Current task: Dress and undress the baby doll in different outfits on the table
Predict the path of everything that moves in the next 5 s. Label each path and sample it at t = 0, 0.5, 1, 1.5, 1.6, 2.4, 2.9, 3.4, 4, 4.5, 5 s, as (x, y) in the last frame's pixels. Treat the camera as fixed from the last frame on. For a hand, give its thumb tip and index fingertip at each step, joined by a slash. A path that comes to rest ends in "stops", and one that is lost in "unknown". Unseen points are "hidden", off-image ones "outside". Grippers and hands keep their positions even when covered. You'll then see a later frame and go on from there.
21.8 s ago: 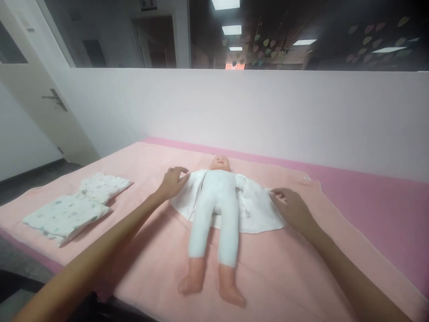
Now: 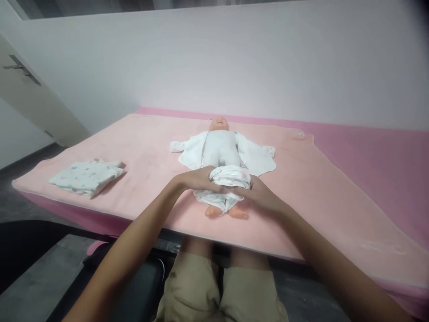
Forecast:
white baby pants with pink print: (227, 183) (235, 210) (246, 208) (244, 209) (243, 210) (240, 210) (239, 212) (237, 209) (237, 205) (234, 201) (231, 197)
left hand: (229, 194)/(232, 183) (231, 204)/(228, 198) (243, 205)/(232, 199) (242, 209)/(232, 196) (241, 211)/(233, 195) (234, 212)/(233, 195) (230, 206)/(232, 193) (232, 210)/(238, 184) (232, 204)/(233, 193) (229, 202)/(228, 191) unknown
right hand: (230, 187)/(224, 175) (236, 223)/(239, 221) (252, 217)/(255, 214) (250, 214)/(249, 209) (249, 214)/(247, 208) (243, 214)/(244, 201) (240, 219)/(241, 211) (237, 215)/(241, 201) (249, 211)/(242, 193) (246, 199)/(239, 187) (241, 188)/(236, 185)

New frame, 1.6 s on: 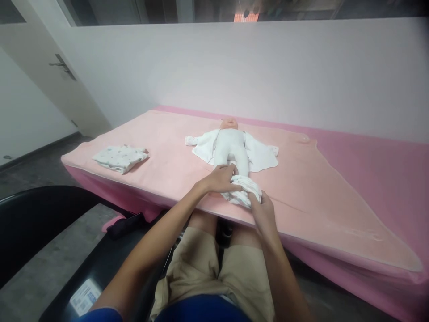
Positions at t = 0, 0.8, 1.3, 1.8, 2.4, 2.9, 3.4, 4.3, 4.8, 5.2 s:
white baby pants with pink print: (245, 191) (242, 190) (242, 191) (240, 188) (240, 185) (238, 181) (235, 180) (234, 170) (228, 171) (229, 170)
left hand: (243, 190)/(237, 178) (237, 190)/(237, 178) (235, 186)/(237, 176) (236, 188)/(242, 169) (236, 182)/(237, 175) (234, 180)/(234, 172) unknown
right hand: (249, 194)/(248, 191) (244, 191)/(246, 184) (242, 193)/(243, 190) (240, 191)/(244, 183) (250, 190)/(245, 177) (248, 180)/(243, 172) (244, 172)/(241, 171) (247, 155)/(247, 161) (235, 162)/(236, 164) (225, 164)/(226, 166)

